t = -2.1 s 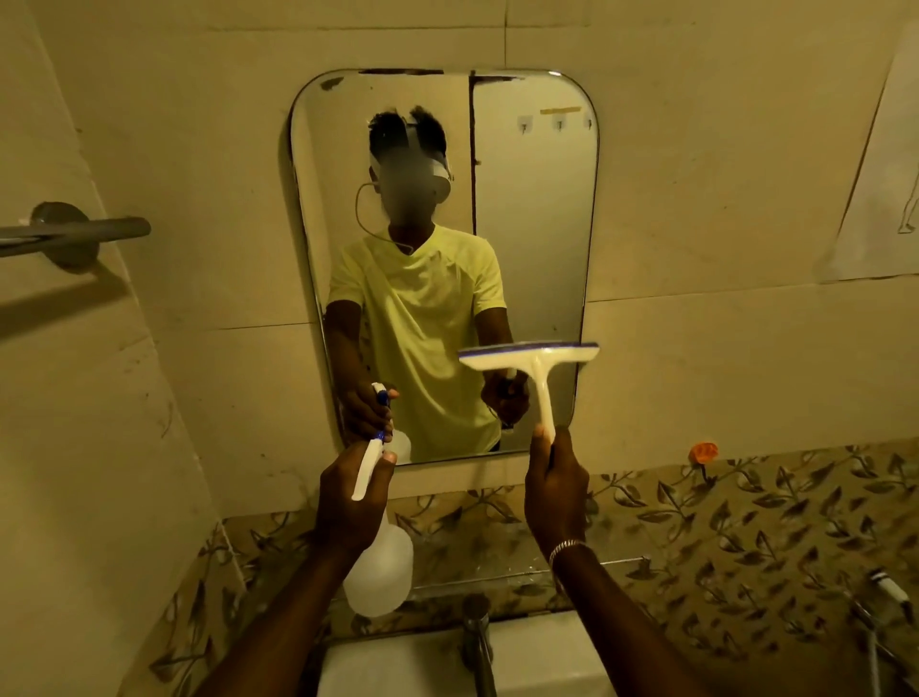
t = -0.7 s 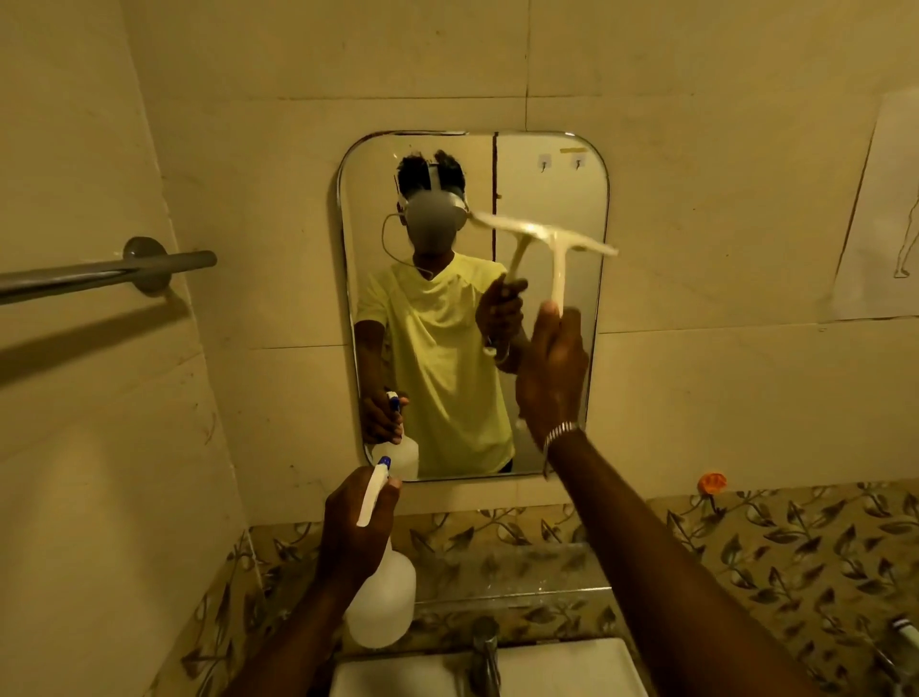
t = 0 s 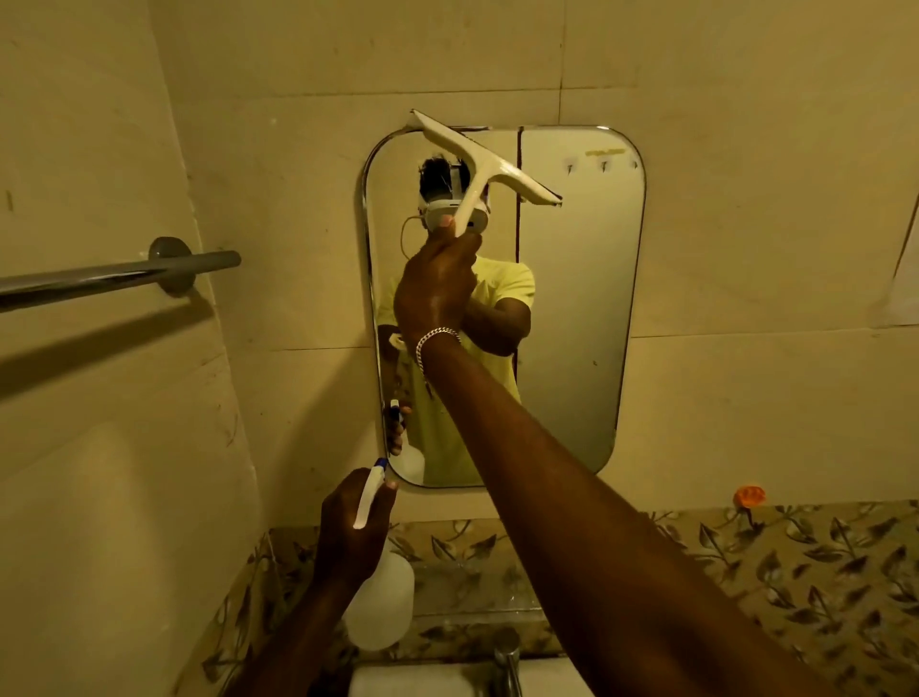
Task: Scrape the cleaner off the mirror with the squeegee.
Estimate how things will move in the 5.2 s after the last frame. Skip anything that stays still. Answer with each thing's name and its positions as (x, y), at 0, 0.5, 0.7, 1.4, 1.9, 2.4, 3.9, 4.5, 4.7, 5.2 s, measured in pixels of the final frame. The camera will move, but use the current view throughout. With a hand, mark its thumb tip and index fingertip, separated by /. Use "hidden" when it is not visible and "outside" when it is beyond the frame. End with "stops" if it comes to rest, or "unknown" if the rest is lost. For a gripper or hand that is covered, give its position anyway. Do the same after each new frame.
white spray bottle with blue nozzle: (378, 568) (368, 579) (376, 586) (413, 596) (382, 608) (338, 625) (369, 623) (313, 628) (313, 624) (365, 605)
white and blue squeegee: (467, 208) (440, 235) (485, 240) (609, 309) (543, 382) (440, 373) (530, 514) (415, 533) (419, 558) (539, 549)
left hand: (387, 476)/(390, 493) (385, 492)/(380, 484) (391, 495)/(390, 495) (429, 505)/(428, 512) (397, 514)/(399, 519) (349, 535)/(354, 523) (381, 532)/(379, 531) (327, 536)/(330, 540) (322, 535)/(326, 543) (376, 522)/(377, 530)
right hand: (449, 226)/(453, 236) (443, 259)/(450, 270) (493, 256)/(504, 262) (607, 324)/(596, 357) (532, 381)/(502, 393) (425, 375)/(404, 395) (517, 510)/(485, 532) (403, 532)/(373, 558) (412, 549)/(394, 578) (514, 580)/(513, 578)

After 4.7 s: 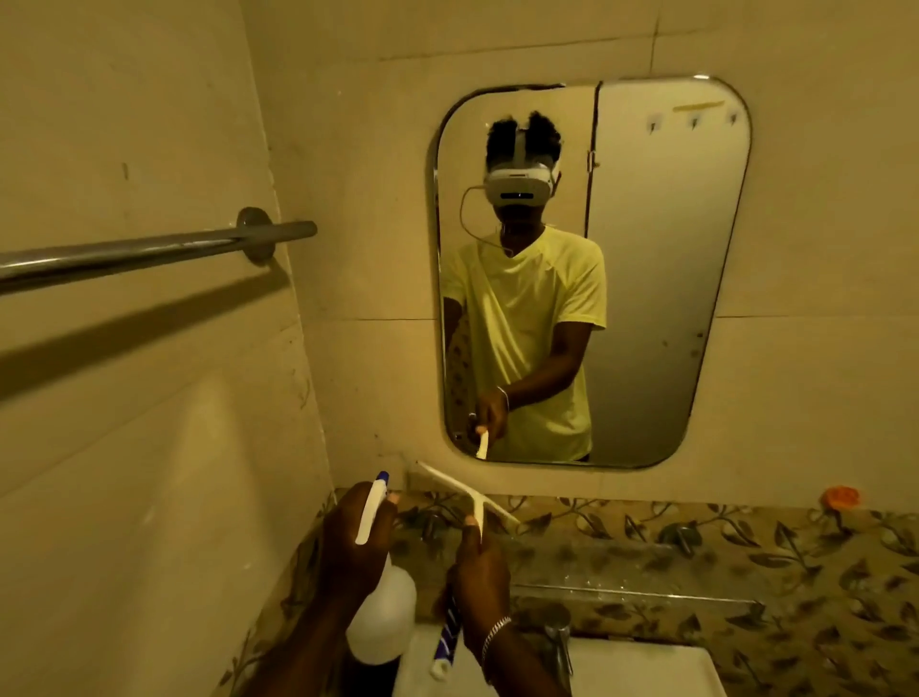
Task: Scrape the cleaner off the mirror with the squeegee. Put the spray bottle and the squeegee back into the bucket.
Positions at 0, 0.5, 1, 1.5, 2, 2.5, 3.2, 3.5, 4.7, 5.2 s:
white spray bottle with blue nozzle: (379, 579) (426, 567) (436, 562) (413, 557) (414, 551) (417, 549) (407, 556) (421, 569) (662, 658) outside
white and blue squeegee: (477, 529) (605, 531) (593, 293) (537, 138) (534, 135) (513, 284) (519, 495) (556, 549) outside outside
left hand: (387, 498)/(391, 506) (437, 490)/(438, 497) (446, 479)/(448, 485) (426, 482)/(423, 479) (425, 477)/(421, 464) (429, 473)/(423, 465) (419, 476)/(421, 486) (428, 492)/(429, 495) (690, 582)/(684, 584) outside
right hand: (470, 519)/(451, 544) (577, 559)/(577, 557) (598, 306)/(565, 341) (543, 135)/(517, 176) (538, 129)/(523, 159) (511, 290)/(494, 314) (517, 498)/(496, 518) (554, 552)/(535, 580) outside outside

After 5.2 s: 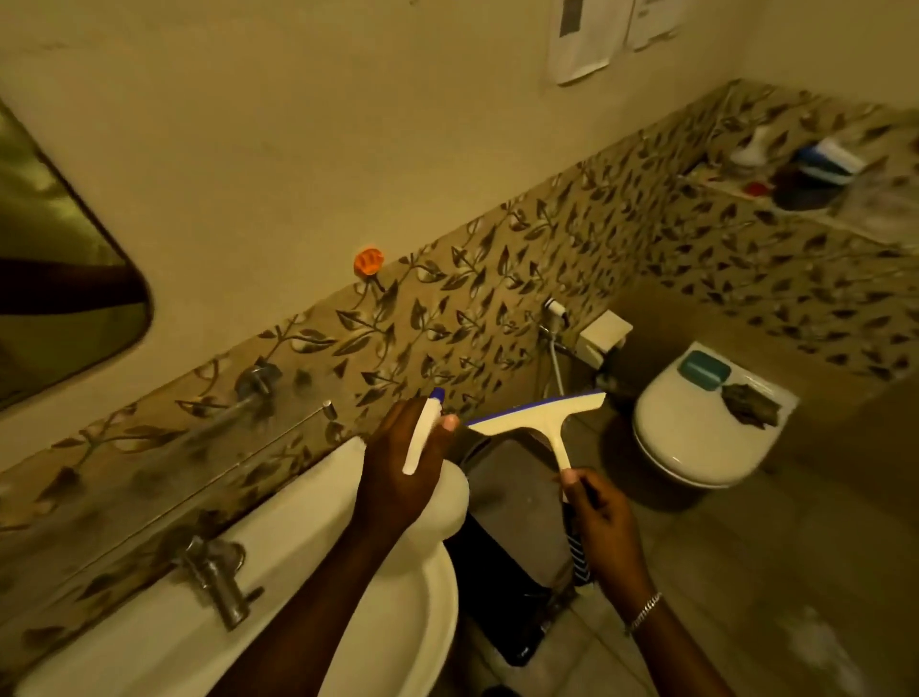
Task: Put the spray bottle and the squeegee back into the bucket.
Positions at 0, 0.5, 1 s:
white spray bottle with blue nozzle: (428, 480) (511, 478) (522, 498)
white and blue squeegee: (563, 461) (571, 469) (550, 496)
left hand: (451, 416)/(442, 427) (536, 460)/(511, 428) (538, 491)/(515, 465)
right hand: (566, 474)/(551, 484) (561, 481)/(563, 479) (545, 499)/(542, 501)

